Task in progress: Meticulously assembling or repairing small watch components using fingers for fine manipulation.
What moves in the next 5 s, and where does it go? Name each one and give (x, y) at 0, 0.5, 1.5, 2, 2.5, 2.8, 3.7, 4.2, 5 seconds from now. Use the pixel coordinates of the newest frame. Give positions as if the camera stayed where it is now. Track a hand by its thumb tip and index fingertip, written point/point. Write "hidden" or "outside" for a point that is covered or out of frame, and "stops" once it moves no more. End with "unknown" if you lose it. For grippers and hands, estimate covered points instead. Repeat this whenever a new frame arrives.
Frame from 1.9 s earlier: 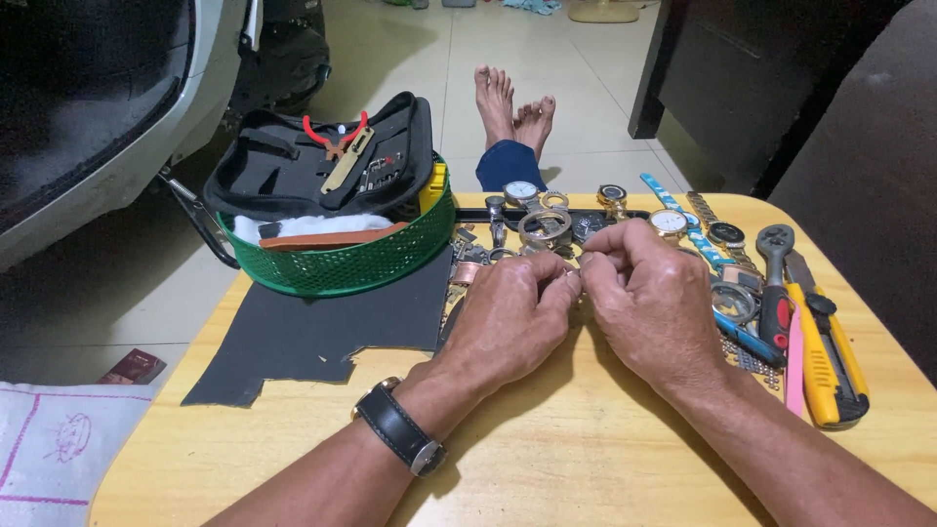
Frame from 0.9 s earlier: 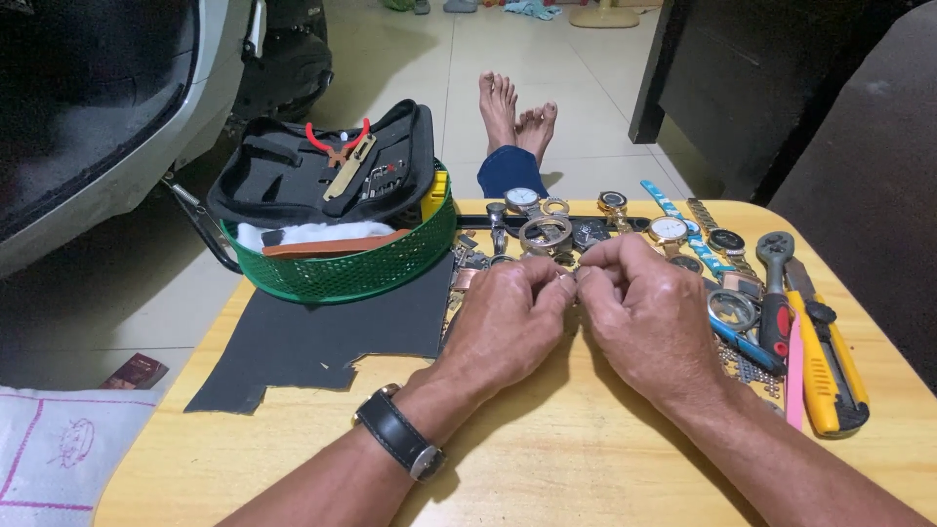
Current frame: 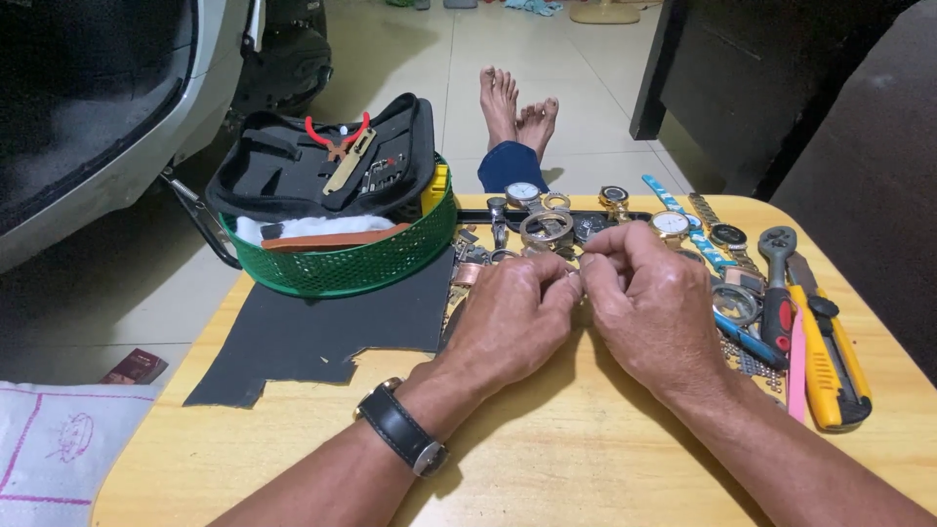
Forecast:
dark metal watch case ring: (574, 268) (573, 263) (572, 265) (573, 266) (586, 255) (589, 255) (585, 262) (583, 263) (578, 266)
left hand: (563, 283)/(580, 300) (560, 276)/(576, 292) (560, 278)/(577, 291) (553, 272)/(571, 286) (574, 264)/(591, 279) (575, 266)/(593, 281) (569, 269)/(587, 291) (569, 271)/(582, 289) (569, 275)/(576, 289)
right hand: (601, 261)/(589, 256) (603, 263)/(590, 258) (603, 263)/(588, 256) (600, 269)/(588, 261) (611, 251)/(606, 245) (616, 248)/(608, 242) (610, 255)/(600, 249) (609, 259)/(597, 252) (601, 267)/(594, 258)

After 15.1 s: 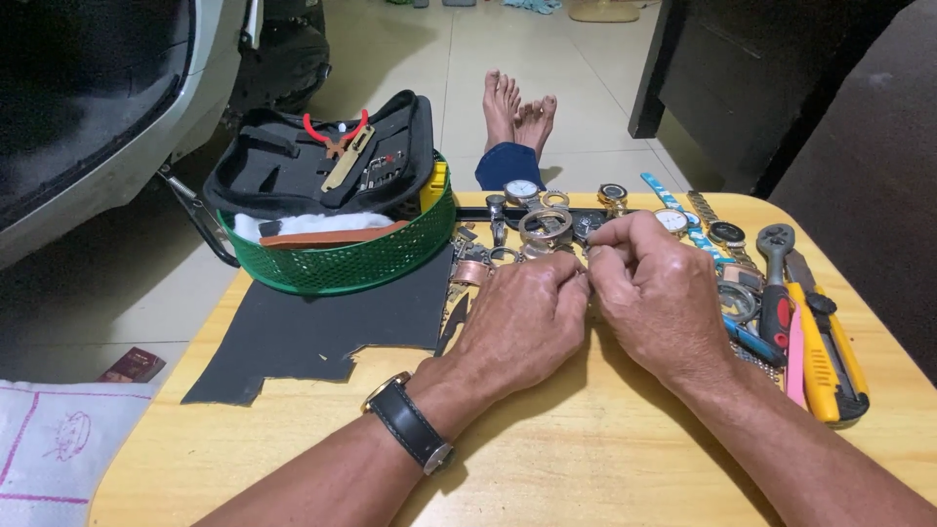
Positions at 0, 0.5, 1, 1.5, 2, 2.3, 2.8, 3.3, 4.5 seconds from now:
left hand: (573, 283)/(584, 300) (568, 277)/(579, 289) (562, 275)/(574, 290) (567, 271)/(587, 272) (566, 267)/(590, 266) (568, 272)/(591, 266) (579, 280)/(604, 272) (580, 272)/(600, 271) (583, 270)/(607, 277)
right hand: (609, 252)/(596, 249) (605, 255)/(591, 253) (602, 261)/(586, 255) (632, 243)/(619, 233) (613, 261)/(601, 247) (611, 262)/(600, 243) (620, 253)/(612, 236) (612, 254)/(603, 239) (604, 258)/(598, 243)

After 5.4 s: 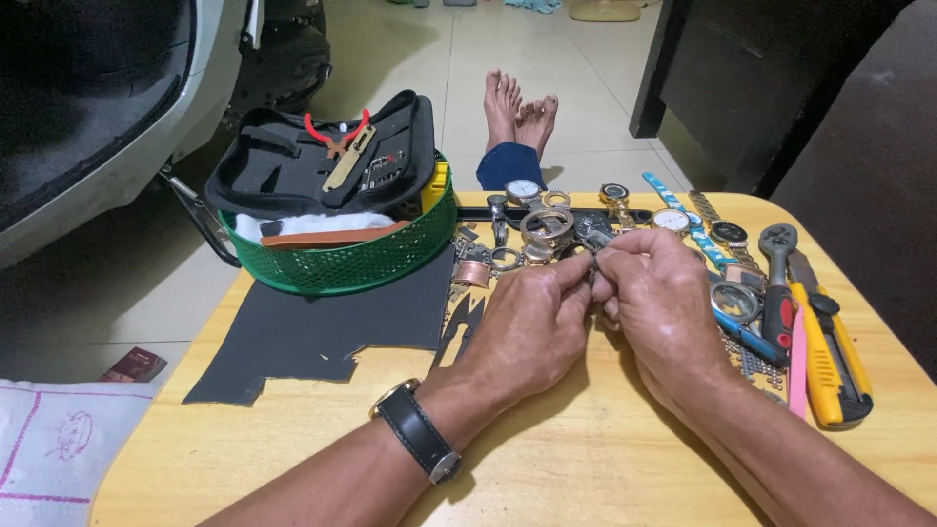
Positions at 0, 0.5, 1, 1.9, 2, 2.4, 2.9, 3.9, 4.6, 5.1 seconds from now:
left hand: (583, 293)/(599, 304) (575, 295)/(598, 290) (564, 300)/(593, 255) (571, 286)/(600, 255) (578, 288)/(603, 259) (581, 291)/(603, 262) (587, 286)/(599, 255) stops

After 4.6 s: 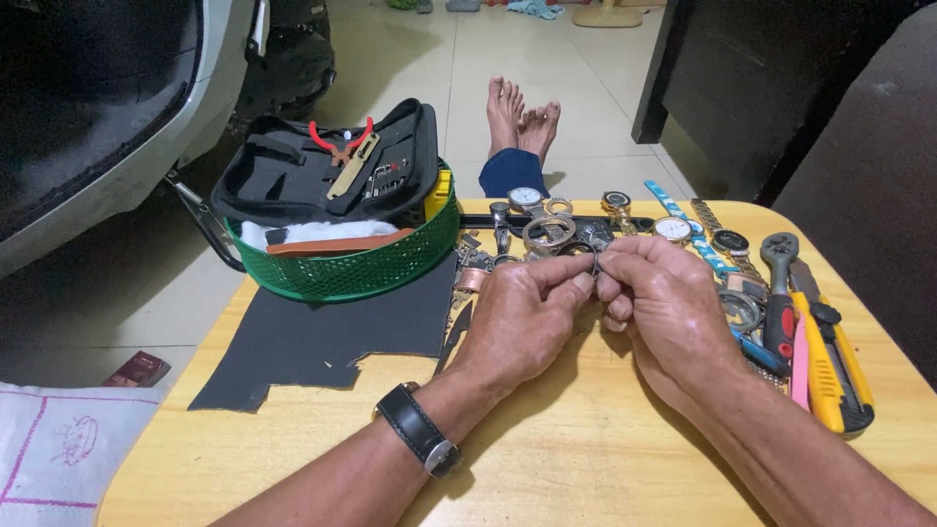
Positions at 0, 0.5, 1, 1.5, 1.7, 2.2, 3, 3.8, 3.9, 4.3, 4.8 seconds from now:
left hand: (583, 285)/(599, 262) (587, 287)/(599, 261) (588, 285)/(598, 259) (591, 287)/(601, 261) (588, 286)/(597, 262) (585, 285)/(597, 262) (586, 288)/(599, 264) (579, 286)/(593, 263) (576, 282)/(593, 261) (577, 285)/(598, 267) (562, 278)/(586, 282)

